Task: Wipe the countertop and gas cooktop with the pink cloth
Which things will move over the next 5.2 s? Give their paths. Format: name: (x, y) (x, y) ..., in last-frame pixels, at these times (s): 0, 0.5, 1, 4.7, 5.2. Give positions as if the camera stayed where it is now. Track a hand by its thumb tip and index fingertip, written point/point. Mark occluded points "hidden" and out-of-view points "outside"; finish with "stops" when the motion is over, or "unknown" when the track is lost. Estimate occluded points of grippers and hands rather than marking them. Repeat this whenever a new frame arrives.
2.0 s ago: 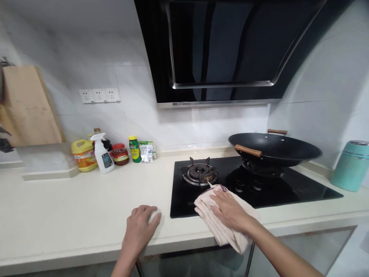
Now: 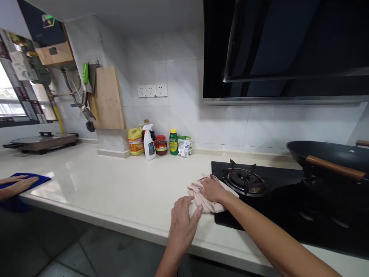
pink cloth: (210, 195) (204, 205) (196, 217) hidden (299, 188)
left hand: (198, 208)/(195, 199) (194, 204)/(188, 193) (183, 200)/(184, 196) unknown

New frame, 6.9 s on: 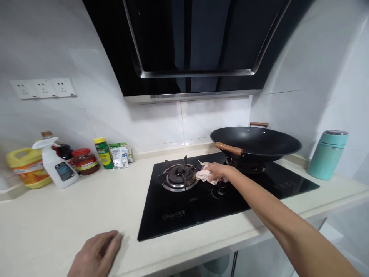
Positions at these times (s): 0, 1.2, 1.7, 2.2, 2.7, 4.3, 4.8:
pink cloth: (209, 174) (254, 198) (258, 179) (268, 205) (168, 206) (207, 181) (206, 183)
right hand: (208, 183)/(204, 176) (249, 207)/(245, 200) (244, 177)/(243, 170) (248, 204)/(249, 194) (165, 205)/(164, 201) (202, 171)/(203, 168) unknown

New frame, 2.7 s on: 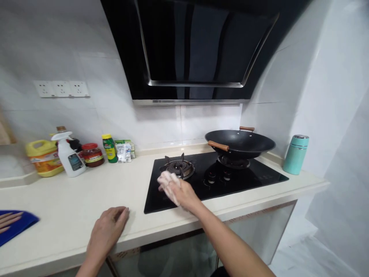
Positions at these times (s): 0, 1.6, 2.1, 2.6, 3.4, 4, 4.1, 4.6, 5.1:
pink cloth: (170, 185) (200, 175) (200, 176) (199, 178) (152, 209) (252, 188) (268, 186) (267, 193) (212, 213)
right hand: (168, 183)/(166, 183) (196, 166)/(198, 164) unknown

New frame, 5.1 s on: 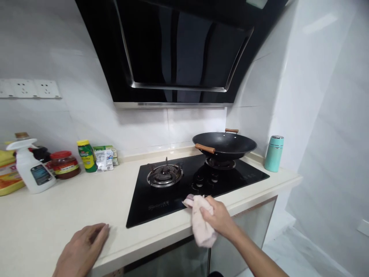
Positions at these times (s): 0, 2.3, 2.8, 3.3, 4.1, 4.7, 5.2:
pink cloth: (201, 220) (266, 193) (265, 198) (264, 203) (120, 264) (135, 217) (164, 216)
right hand: (203, 209)/(205, 209) (265, 186)/(261, 185) unknown

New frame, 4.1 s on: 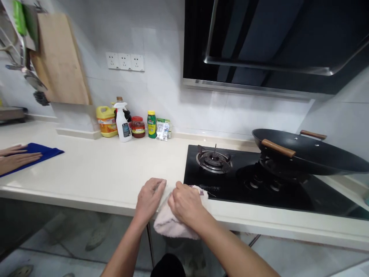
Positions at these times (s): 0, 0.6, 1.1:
pink cloth: (178, 215) (193, 185) (213, 195)
right hand: (173, 195)/(174, 199) (203, 170)/(196, 172) (227, 192)/(222, 183)

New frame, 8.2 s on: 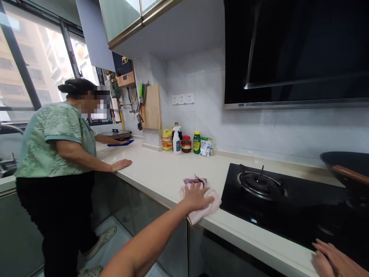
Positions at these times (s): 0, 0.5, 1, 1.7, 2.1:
pink cloth: (199, 199) (168, 199) (149, 186) (194, 210) (280, 251)
left hand: (213, 199)/(208, 188) (167, 212)/(172, 189) (147, 195)/(150, 178) (189, 220)/(198, 200) (279, 255)/(290, 247)

